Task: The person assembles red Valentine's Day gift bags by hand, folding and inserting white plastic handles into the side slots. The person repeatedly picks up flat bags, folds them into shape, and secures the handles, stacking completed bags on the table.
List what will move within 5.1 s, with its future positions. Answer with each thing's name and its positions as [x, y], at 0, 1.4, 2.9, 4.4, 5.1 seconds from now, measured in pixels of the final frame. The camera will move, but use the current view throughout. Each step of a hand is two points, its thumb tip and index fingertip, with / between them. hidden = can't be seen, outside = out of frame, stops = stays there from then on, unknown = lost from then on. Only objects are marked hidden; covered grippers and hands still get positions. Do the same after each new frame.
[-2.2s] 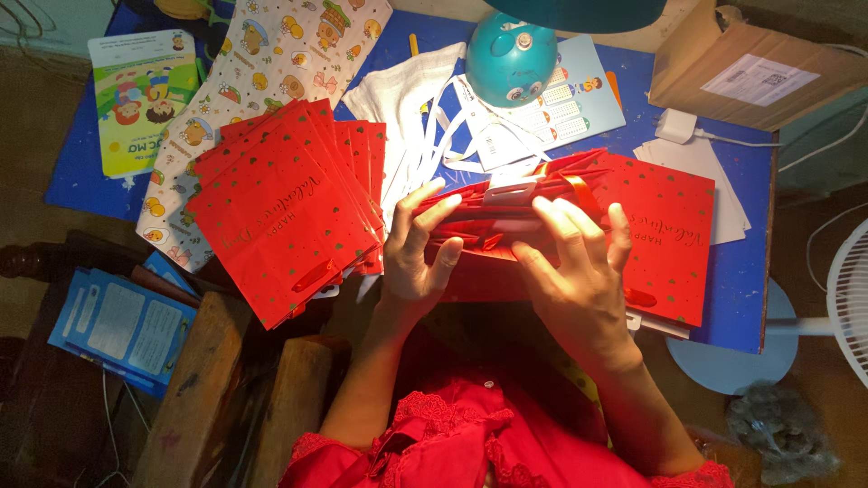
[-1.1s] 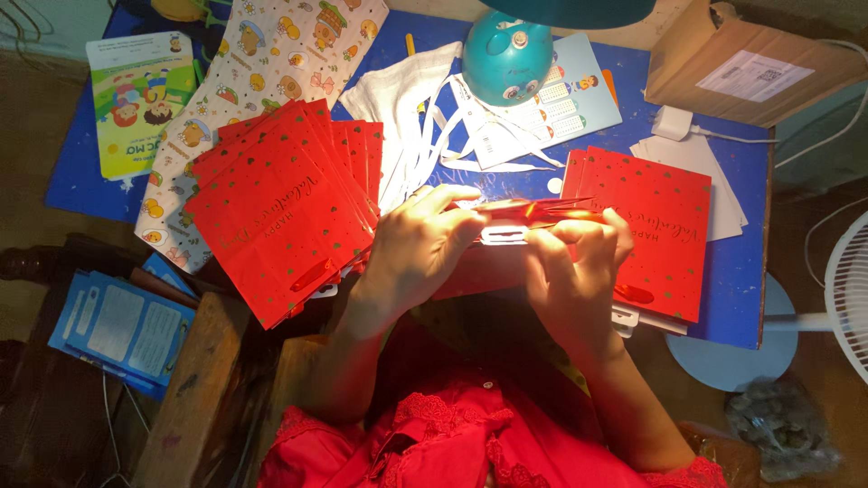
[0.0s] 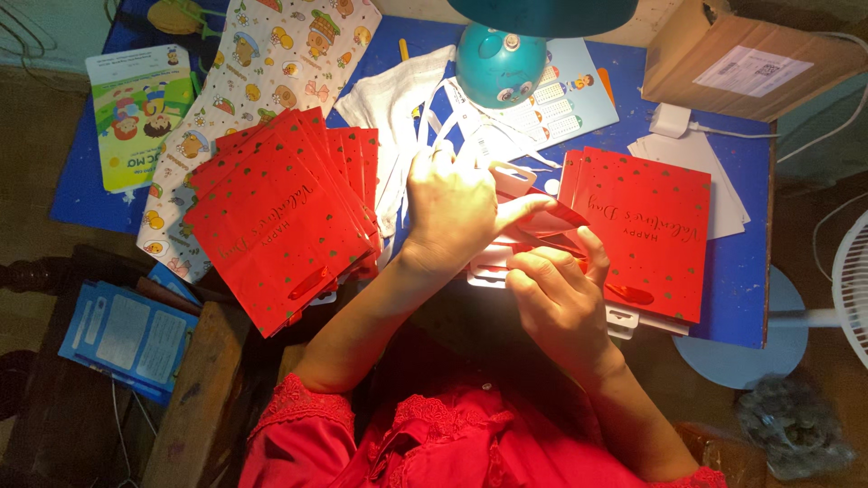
bunch of red Valentine's gift bags: [522, 233] [507, 224] [495, 241] [505, 245] [562, 242]
left hand: [545, 205]/[478, 182] [473, 229]/[449, 186] [472, 266]/[473, 252] [455, 276]/[456, 255] [534, 334]/[546, 329]
right hand: [517, 269]/[516, 280] [532, 228]/[597, 160] [562, 261]/[554, 250] [627, 261]/[622, 227] [642, 270]/[629, 199]

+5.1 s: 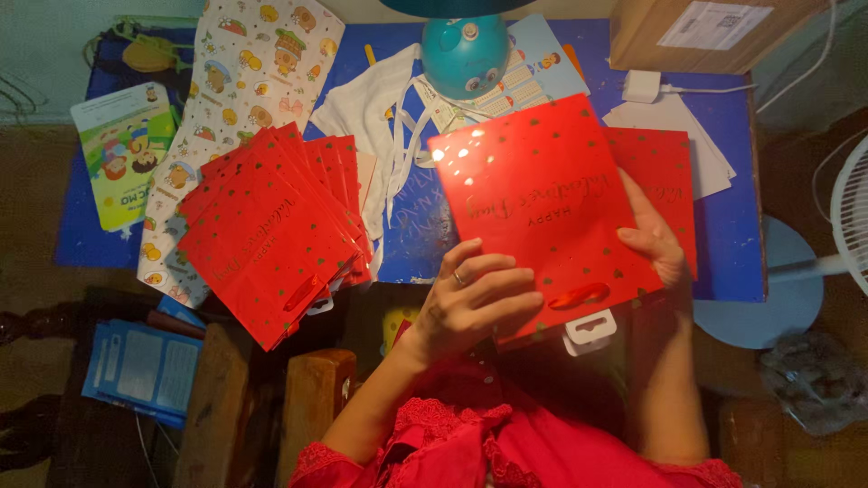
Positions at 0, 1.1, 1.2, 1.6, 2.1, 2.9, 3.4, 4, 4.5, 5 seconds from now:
bunch of red Valentine's gift bags: [545, 214] [635, 211] [633, 207] [609, 197] stops
red Valentine's gift bag: [264, 248] [264, 248] [264, 248] [264, 248] [256, 218] [243, 210] [243, 206] [297, 209] [320, 216] [308, 221]
left hand: [524, 306]/[534, 298] [592, 304]/[598, 253] [575, 295]/[575, 243] [456, 246]/[431, 205] [333, 276]/[276, 242] [318, 265]/[296, 252] [325, 257]/[304, 250] [357, 238]/[351, 231] [396, 245]/[364, 215] [354, 244]/[340, 226]
right hand: [620, 227]/[601, 160] [707, 232]/[729, 209] [720, 225]/[732, 202] [546, 193]/[541, 166] [374, 256]/[349, 223] [343, 236]/[320, 215] [338, 220]/[330, 201] [392, 232]/[384, 205] [405, 233]/[397, 217] [399, 234]/[402, 201]

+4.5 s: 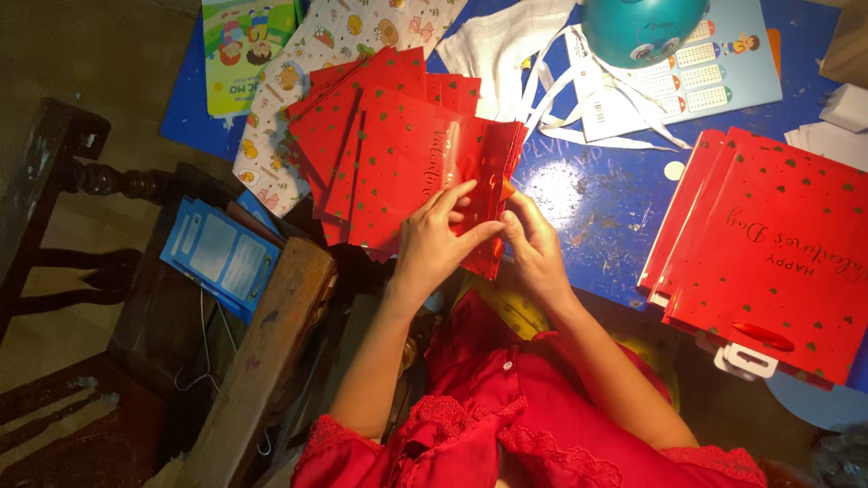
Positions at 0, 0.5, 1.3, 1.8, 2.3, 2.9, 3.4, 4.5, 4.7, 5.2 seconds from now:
red Valentine's gift bag: [427, 176] [413, 177] [424, 182] [415, 184] [424, 190] [413, 188] [428, 192] [442, 239] [459, 242] [716, 218]
left hand: [495, 228]/[469, 183] [449, 212]/[439, 188] [473, 221]/[461, 225] [463, 222]/[455, 226] [477, 232]/[468, 238] [461, 226]/[451, 226] [479, 241]/[472, 243] [411, 259]/[439, 239] [427, 258]/[456, 234] [601, 299]/[615, 244]
right hand: [505, 216]/[500, 193] [498, 214]/[509, 177] [488, 240]/[490, 226] [480, 240]/[481, 241] [478, 227]/[486, 225] [498, 244]/[481, 218] [494, 226]/[484, 209] [496, 307]/[492, 292] [524, 309]/[522, 297] [662, 324]/[663, 312]

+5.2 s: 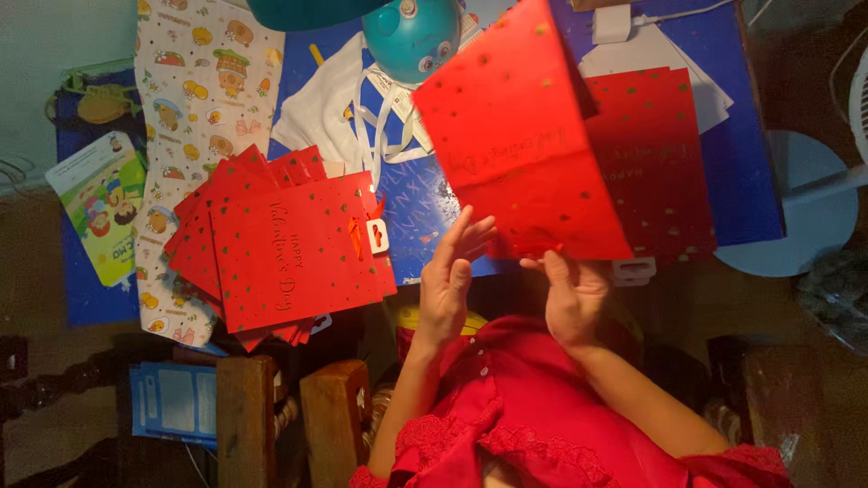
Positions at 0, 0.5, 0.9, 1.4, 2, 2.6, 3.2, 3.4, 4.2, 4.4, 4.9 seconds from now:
red Valentine's gift bag: [522, 149] [599, 167] [590, 156] [590, 156] [590, 156] [590, 156] [590, 156] [590, 156] [590, 156] [590, 156] hidden
red Valentine's gift bag: [298, 252] [298, 252] [289, 241] [280, 242] [284, 247] [283, 244] [296, 238] [297, 215] [320, 242] [332, 218] [557, 148]
left hand: [464, 261]/[467, 209] [522, 262]/[524, 233] [398, 252]/[358, 224] [350, 267]/[343, 253] [365, 278]/[359, 272] [366, 285]/[358, 281] [412, 276]/[401, 263] [408, 284]/[397, 265] [335, 293]/[353, 264] [385, 287]/[390, 239] [600, 309]/[601, 243]
right hand: [555, 253]/[550, 242] [580, 258]/[557, 266] [445, 262]/[437, 270] [409, 263]/[400, 262] [379, 260]/[379, 245] [398, 243]/[391, 216] [419, 240]/[407, 212] [433, 240]/[417, 214] [433, 275]/[421, 265] [453, 278]/[450, 265] [527, 265]/[522, 252]

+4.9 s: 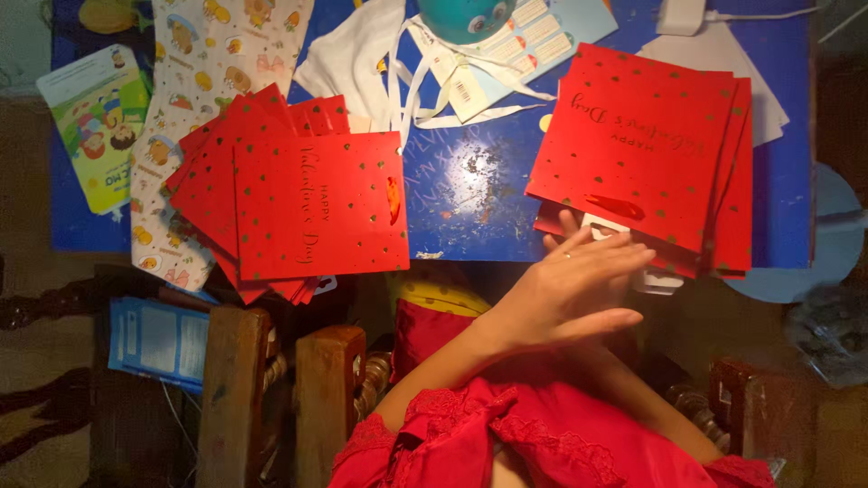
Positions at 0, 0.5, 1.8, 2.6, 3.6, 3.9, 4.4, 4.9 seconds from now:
red Valentine's gift bag: [632, 146] [611, 126] [611, 126] [611, 126] [611, 126] [611, 126] [611, 126] hidden
red Valentine's gift bag: [320, 206] [323, 200] [390, 189] [418, 204] [411, 208] [409, 210] [431, 238] [641, 139]
left hand: [631, 322]/[646, 254] [459, 214]/[431, 175] [453, 250]/[443, 223] [351, 244]/[361, 223] [378, 254]/[376, 234] [376, 252]/[369, 232] [385, 266]/[372, 220] [526, 207]/[504, 155]
right hand: [549, 261]/[545, 246] [516, 249]/[493, 245] [457, 218]/[446, 205] [477, 262]/[460, 260] [437, 256]/[425, 215] [435, 278]/[431, 213] [503, 268]/[493, 240] [663, 228]/[671, 200]

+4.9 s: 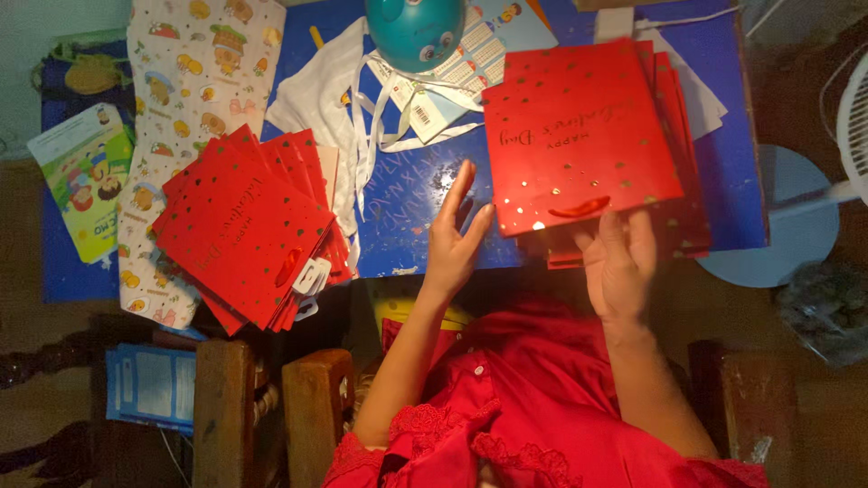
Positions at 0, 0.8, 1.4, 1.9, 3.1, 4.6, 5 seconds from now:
red Valentine's gift bag: [580, 136] [613, 142] [604, 132] [604, 132] [604, 132] hidden hidden
red Valentine's gift bag: [244, 230] [244, 230] [247, 209] [251, 206] [338, 206] [641, 127] [641, 124]
left hand: [488, 211]/[463, 165] [560, 191]/[532, 147] [321, 252]/[291, 227] [304, 268]/[267, 247] [394, 270]/[381, 255] [505, 242]/[507, 199] [534, 256]/[537, 219]
right hand: [616, 216]/[622, 190] [689, 185]/[709, 152] [490, 210]/[479, 191] [451, 230]/[435, 217] [419, 231]/[408, 228] [675, 206]/[675, 191] [715, 228]/[773, 194]

